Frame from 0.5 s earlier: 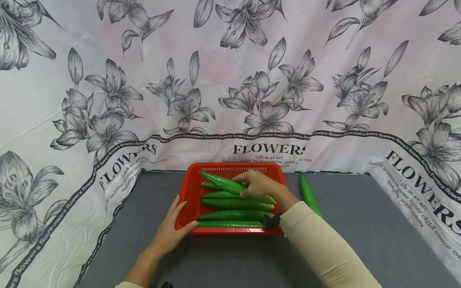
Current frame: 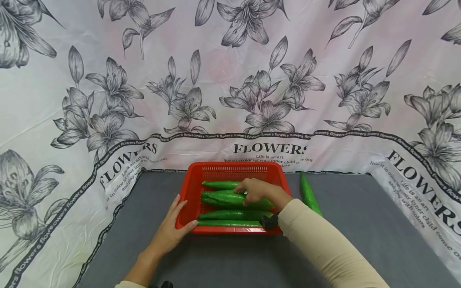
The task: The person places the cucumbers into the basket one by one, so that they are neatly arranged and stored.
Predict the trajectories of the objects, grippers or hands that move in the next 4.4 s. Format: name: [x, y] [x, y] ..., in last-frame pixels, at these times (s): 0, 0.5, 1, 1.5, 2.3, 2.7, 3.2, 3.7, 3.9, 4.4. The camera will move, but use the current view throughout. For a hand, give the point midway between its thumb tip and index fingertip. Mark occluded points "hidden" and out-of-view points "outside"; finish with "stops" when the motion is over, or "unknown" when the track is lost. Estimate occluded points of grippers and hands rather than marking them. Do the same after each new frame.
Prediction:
right hand: [242, 198] [244, 197] [251, 192] [268, 181] [304, 176] [310, 179] [312, 185] [311, 193] [312, 195] [315, 198]

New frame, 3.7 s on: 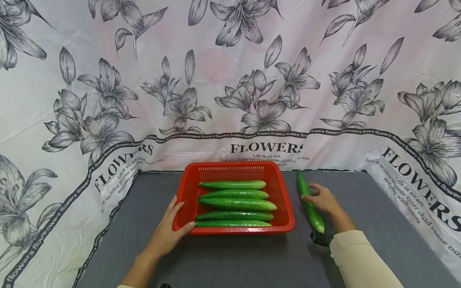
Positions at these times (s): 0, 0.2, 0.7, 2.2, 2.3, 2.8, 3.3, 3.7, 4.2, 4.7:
green cucumber: [308, 203] [307, 203] [307, 205] [297, 185] [293, 183] [265, 176] [249, 175] [236, 179] [231, 188] hidden
right hand: [308, 191] [309, 193] [312, 197] [305, 175] [301, 173] [282, 169] [261, 171] [248, 176] [242, 185] unknown

